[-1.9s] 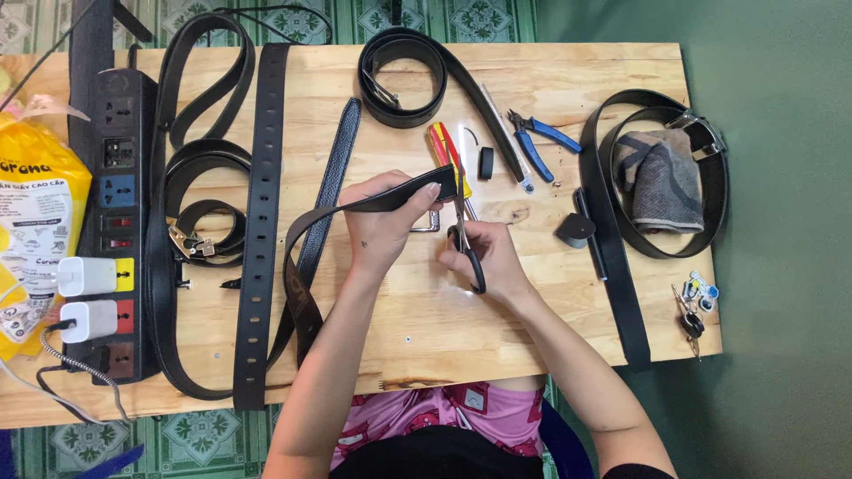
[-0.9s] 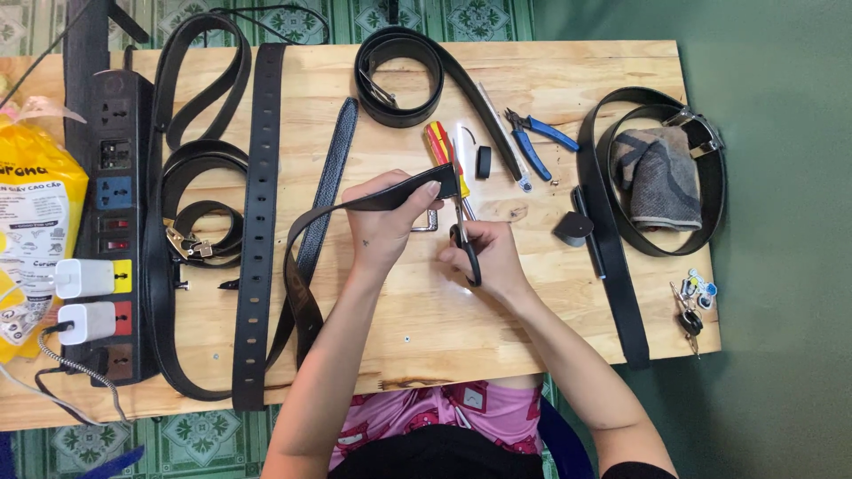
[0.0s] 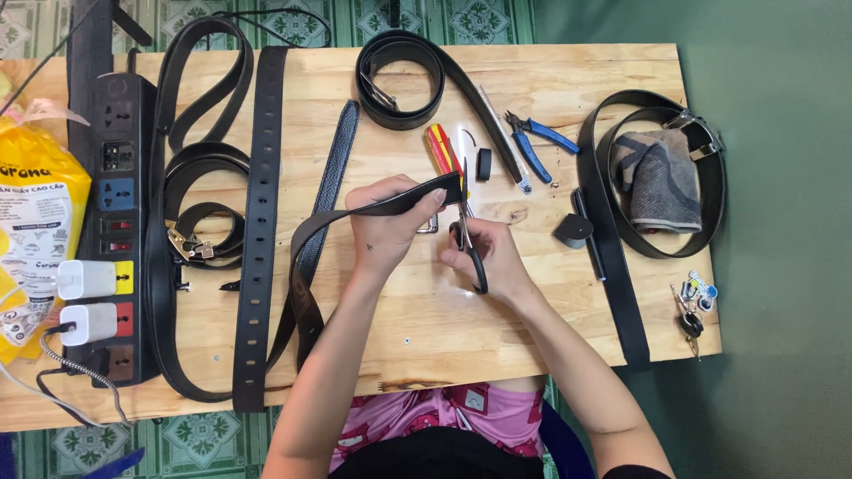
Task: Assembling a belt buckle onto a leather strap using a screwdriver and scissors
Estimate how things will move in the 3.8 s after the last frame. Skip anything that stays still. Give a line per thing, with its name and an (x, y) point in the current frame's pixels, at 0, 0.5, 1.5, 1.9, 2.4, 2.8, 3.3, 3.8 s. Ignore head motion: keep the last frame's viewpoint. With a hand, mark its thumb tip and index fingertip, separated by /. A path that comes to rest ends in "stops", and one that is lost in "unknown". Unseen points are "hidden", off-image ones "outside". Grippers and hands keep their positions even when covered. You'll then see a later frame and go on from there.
black leather strap without buckle: (305, 230) (310, 234) (289, 222) (264, 227) (259, 229) stops
black-handled scissors: (463, 226) (464, 227) (456, 230) (445, 233) stops
left hand: (446, 191)/(434, 202) (447, 193)/(438, 206) (427, 182)/(416, 194) (401, 174)/(393, 186) (396, 175)/(388, 188) stops
right hand: (438, 252)/(452, 250) (438, 253)/(452, 246) (428, 253)/(446, 258) (421, 264)/(445, 265) (421, 267)/(451, 270) (420, 268)/(449, 272) (420, 267)/(450, 273) (411, 274)/(439, 278)

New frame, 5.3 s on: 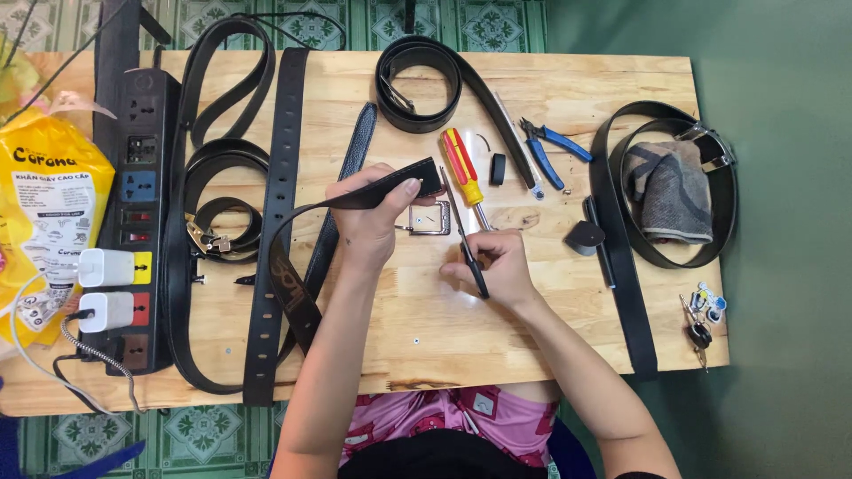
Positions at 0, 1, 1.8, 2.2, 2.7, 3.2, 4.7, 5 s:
black leather strap without buckle: (285, 224) (289, 224) (288, 223) (289, 224) (298, 224) (339, 222) (366, 261) (361, 274)
black-handled scissors: (463, 237) (462, 238) (462, 238) (464, 238) (469, 237) (514, 215) (543, 227) (513, 207)
left hand: (419, 181)/(409, 190) (427, 182)/(414, 192) (430, 181)/(418, 193) (429, 183)/(420, 195) (438, 187)/(426, 198) (416, 171)/(429, 178) (492, 202)/(500, 182) (428, 198)/(447, 232)
right hand: (436, 266)/(465, 274) (434, 269)/(463, 277) (438, 266)/(469, 276) (438, 266)/(469, 275) (439, 260)/(468, 270) (465, 234)/(482, 244) (480, 222)/(501, 200) (474, 227)/(487, 221)

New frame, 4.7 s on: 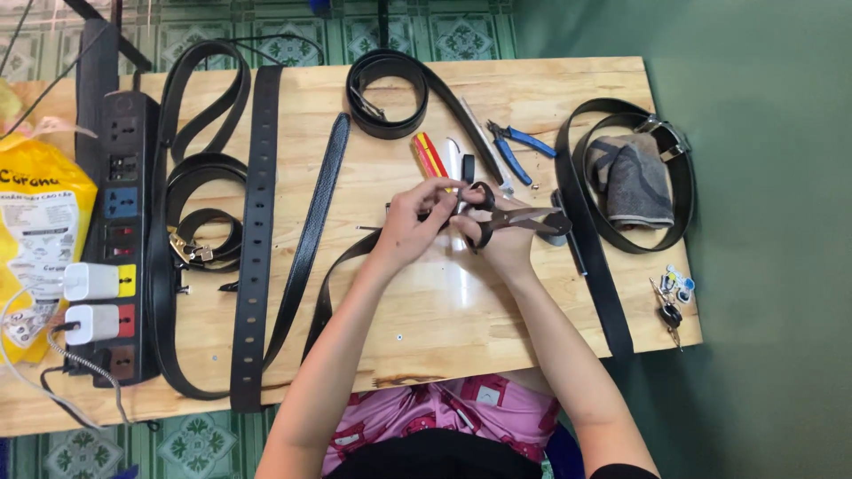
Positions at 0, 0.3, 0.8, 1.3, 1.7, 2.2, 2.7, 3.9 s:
black leather strap without buckle: (341, 259) (334, 269) (324, 275) (327, 259) (328, 264) (333, 260) (331, 254) (328, 248)
black-handled scissors: (506, 218) (478, 201) (456, 211) (448, 205) (450, 206) (435, 240) (413, 250) (411, 251)
left hand: (455, 196)/(462, 178) (392, 194)/(415, 226) (347, 185)/(368, 218) (383, 171)/(392, 170) (362, 178)/(374, 188) (387, 210)/(394, 211) (392, 211)/(398, 217) (381, 184)/(394, 220)
right hand: (447, 218)/(466, 195) (442, 222)/(454, 216) (430, 232)/(444, 235) (426, 228)/(442, 222) (430, 226)/(469, 207) (407, 270)/(425, 245) (395, 296)/(418, 260) (389, 284)/(418, 256)

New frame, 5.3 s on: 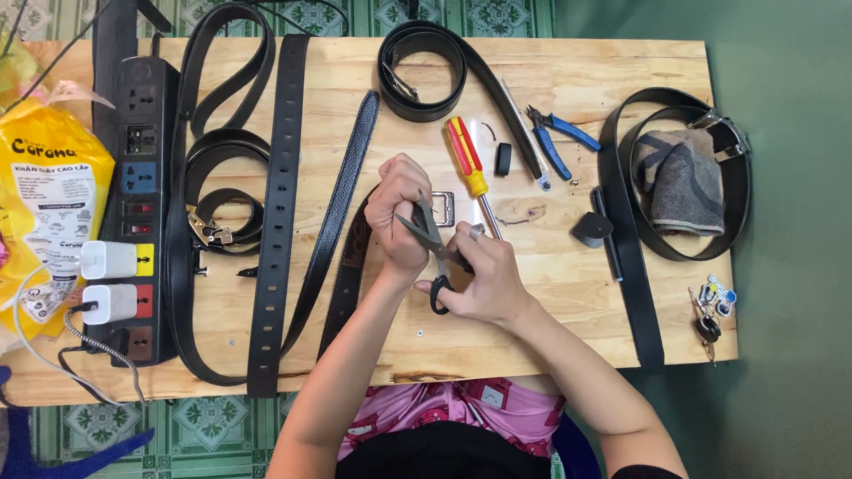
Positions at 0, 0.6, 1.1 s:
black leather strap without buckle: (357, 243) (427, 181) (371, 267)
black-handled scissors: (441, 250) (469, 233) (452, 242)
left hand: (412, 179)/(429, 217) (450, 189)/(449, 185) (437, 205)/(437, 205)
right hand: (420, 280)/(452, 262) (436, 268)/(474, 250) (431, 280)/(463, 254)

